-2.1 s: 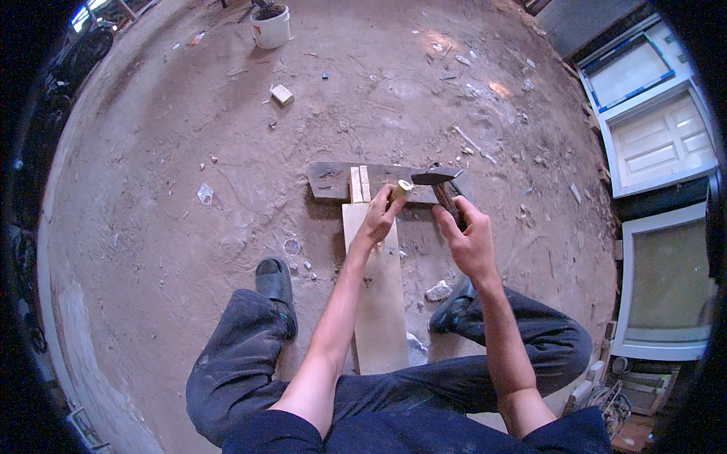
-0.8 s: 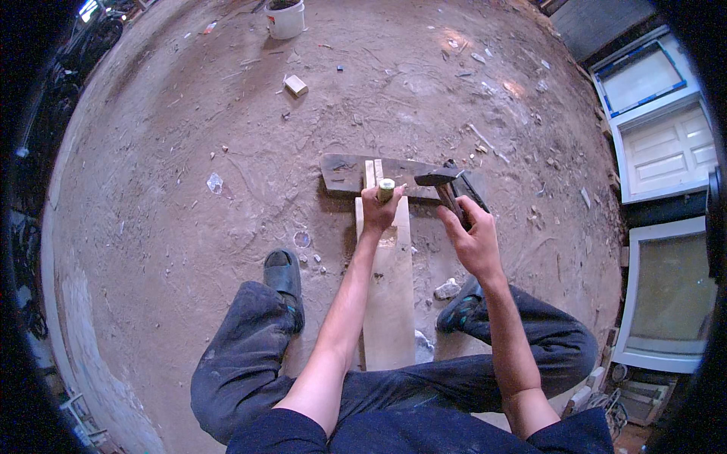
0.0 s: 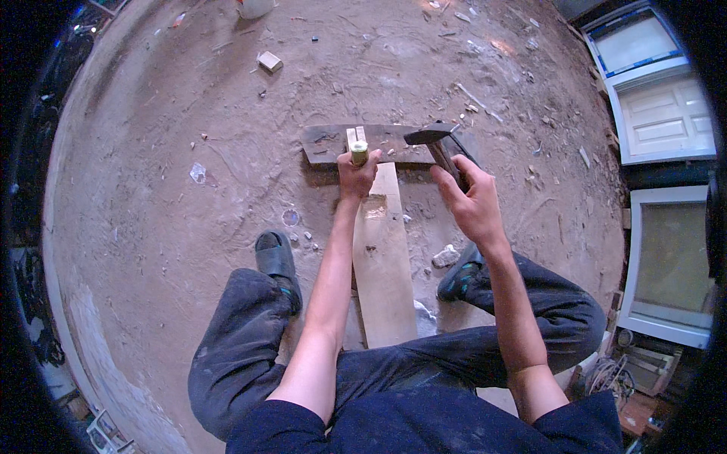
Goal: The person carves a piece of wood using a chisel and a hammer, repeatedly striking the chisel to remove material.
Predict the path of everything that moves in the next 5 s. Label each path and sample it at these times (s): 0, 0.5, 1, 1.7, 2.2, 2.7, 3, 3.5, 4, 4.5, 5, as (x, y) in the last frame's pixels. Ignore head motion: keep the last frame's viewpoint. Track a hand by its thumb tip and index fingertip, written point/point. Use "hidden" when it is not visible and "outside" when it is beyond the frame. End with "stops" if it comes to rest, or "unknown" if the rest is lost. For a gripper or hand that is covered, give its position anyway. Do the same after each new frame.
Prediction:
hammer with dark steel head and wooden handle: (441, 155) (437, 160) (433, 162) (410, 155) (404, 154) (396, 167) (401, 164) (421, 157) (427, 153) (421, 147) (427, 115)
chisel with pale yellow handle: (359, 158) (359, 161) (378, 163) (374, 167) (371, 167) (368, 167) (371, 167) (355, 159) (374, 160) (378, 152) (371, 149)
left hand: (379, 150)/(372, 165) (381, 154)/(373, 169) (394, 159)/(385, 172) (392, 162)/(383, 174) (388, 161)/(381, 172) (386, 161)/(380, 172) (389, 162)/(383, 173) (376, 151)/(370, 166) (392, 157)/(385, 170) (399, 152)/(389, 163) (393, 150)/(386, 161)
right hand: (437, 172)/(445, 178) (432, 176)/(438, 179) (427, 178)/(435, 182) (410, 166)/(419, 170) (400, 175)/(413, 173) (399, 179)/(413, 179) (404, 177)/(416, 181) (416, 169)/(423, 180) (420, 167)/(430, 178) (414, 158)/(426, 168) (427, 137)/(441, 135)

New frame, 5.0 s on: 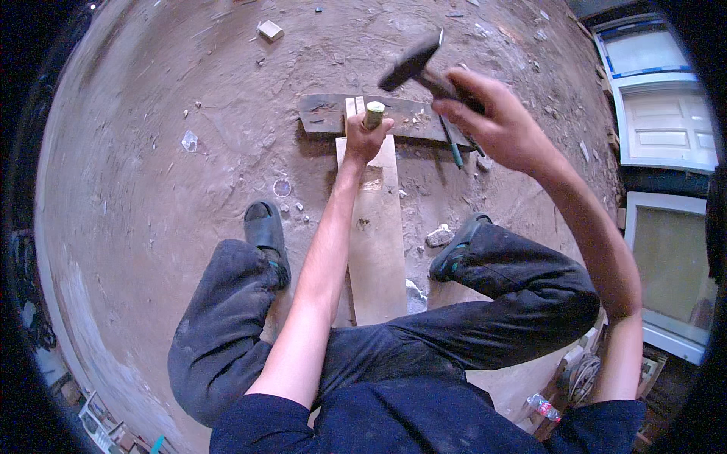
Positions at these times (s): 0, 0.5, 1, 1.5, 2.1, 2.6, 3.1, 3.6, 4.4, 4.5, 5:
hammer with dark steel head and wooden handle: (436, 82) (412, 76) (403, 56) (401, 92) (458, 91) (500, 87) (426, 74) (432, 96) (413, 96) stops
chisel with pale yellow handle: (373, 119) (364, 119) (360, 120) (369, 121) (376, 122) (374, 132) (352, 137) (368, 147) (354, 143) (361, 144) (369, 146)
left hand: (395, 121)/(387, 132) (386, 117)/(377, 133) (385, 118)/(378, 134) (387, 122)/(380, 137) (394, 122)/(386, 135) (394, 131)/(383, 143) (364, 129)/(361, 122) (391, 143)/(379, 150) (370, 130)/(367, 143) (379, 135)/(374, 150) (391, 142)/(379, 155)
right hand: (436, 103)/(449, 104) (404, 88)/(420, 89) (397, 72)/(406, 73) (398, 101)/(413, 99) (454, 106)/(470, 107) (493, 103)/(503, 105) (432, 93)/(441, 91) (429, 109)/(441, 109) (412, 108)/(425, 107) stops

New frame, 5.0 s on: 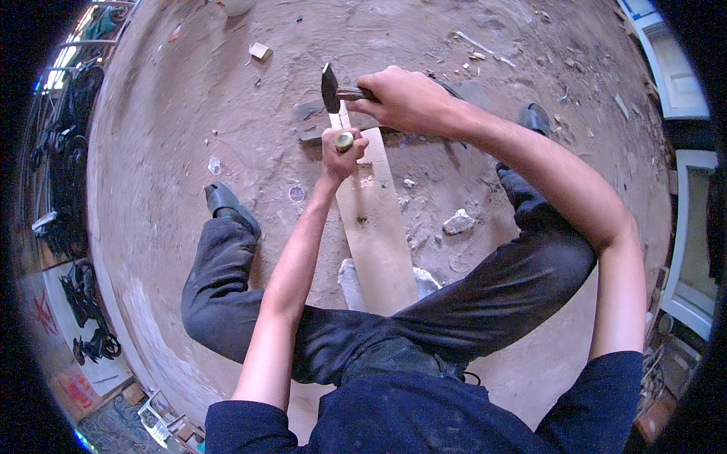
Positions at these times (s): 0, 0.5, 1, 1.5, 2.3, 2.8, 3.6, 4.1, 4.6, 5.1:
hammer with dark steel head and wooden handle: (353, 93) (366, 92) (372, 97) (354, 94) (362, 93) (367, 74) (365, 109) (363, 83) (355, 86) (373, 65)
right hand: (354, 107)/(376, 99) (364, 105)/(382, 97) (372, 109)/(393, 102) (356, 108)/(377, 99) (363, 107)/(381, 96) (363, 92)/(382, 81) (358, 117)/(375, 108) (367, 94)/(383, 85) (356, 107)/(370, 96) (363, 83)/(375, 78)

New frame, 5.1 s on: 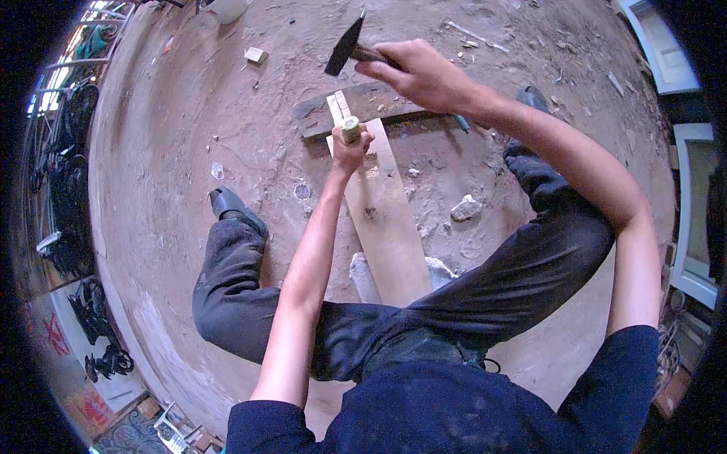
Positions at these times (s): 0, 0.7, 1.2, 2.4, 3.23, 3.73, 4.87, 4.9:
hammer with dark steel head and wooden handle: (368, 54) (365, 56) (360, 64) (367, 87) (411, 85) (431, 161) (418, 216) (418, 216)
chisel with pale yellow handle: (351, 133) (342, 134) (352, 133) (360, 143) (415, 227) (427, 239) (390, 250) (393, 242)
left hand: (368, 132)/(362, 145) (363, 131)/(358, 142) (372, 131)/(364, 144) (379, 144)/(370, 149) (434, 254)/(444, 251) (448, 261)/(456, 257) (406, 277)/(410, 269) (410, 273)/(413, 262)
right hand: (360, 72)/(371, 67) (360, 72)/(377, 70) (355, 76)/(377, 69) (358, 101)/(379, 95) (401, 103)/(421, 100) (425, 169)/(434, 155) (418, 226)/(434, 207) (419, 226)/(435, 208)

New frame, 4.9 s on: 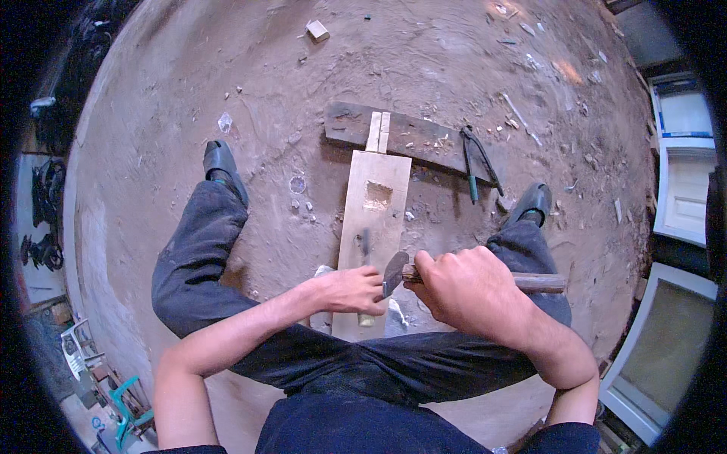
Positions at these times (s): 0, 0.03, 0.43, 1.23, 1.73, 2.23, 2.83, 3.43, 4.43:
hammer with dark steel head and wooden handle: (420, 275) (419, 274) (419, 253) (389, 290) (408, 302) (403, 304) (413, 293) (406, 311) (407, 286)
chisel with pale yellow handle: (366, 280) (371, 274) (385, 238) (376, 231) stops
left hand: (370, 311)/(376, 305) (375, 309)/(381, 300) (392, 273)/(401, 266) (380, 257)/(383, 250) (387, 255)/(397, 245) (394, 256)/(400, 237) (395, 258)/(405, 232) stops
right hand: (417, 283)/(437, 273) (417, 283)/(437, 272) (413, 264)/(433, 253) (389, 297)/(396, 284) (417, 305)/(418, 299) (407, 308)/(408, 295) (416, 295)/(418, 289) (410, 304)/(408, 301) (413, 295)/(418, 290)

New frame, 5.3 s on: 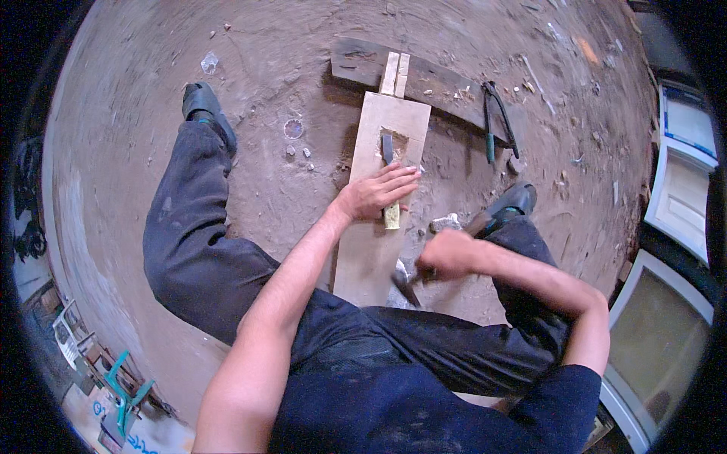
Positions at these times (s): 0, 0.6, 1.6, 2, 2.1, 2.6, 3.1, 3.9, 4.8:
hammer with dark steel head and wooden handle: (423, 272) (413, 256) (421, 252) (423, 268) (426, 278) (431, 282) (426, 250) (419, 251) (418, 248)
right hand: (429, 266)/(432, 255) (423, 263)/(426, 252) (440, 273)/(432, 266) (437, 275)/(429, 270) (436, 273)/(426, 266) (440, 280)/(430, 276) (440, 264)/(433, 255) stops

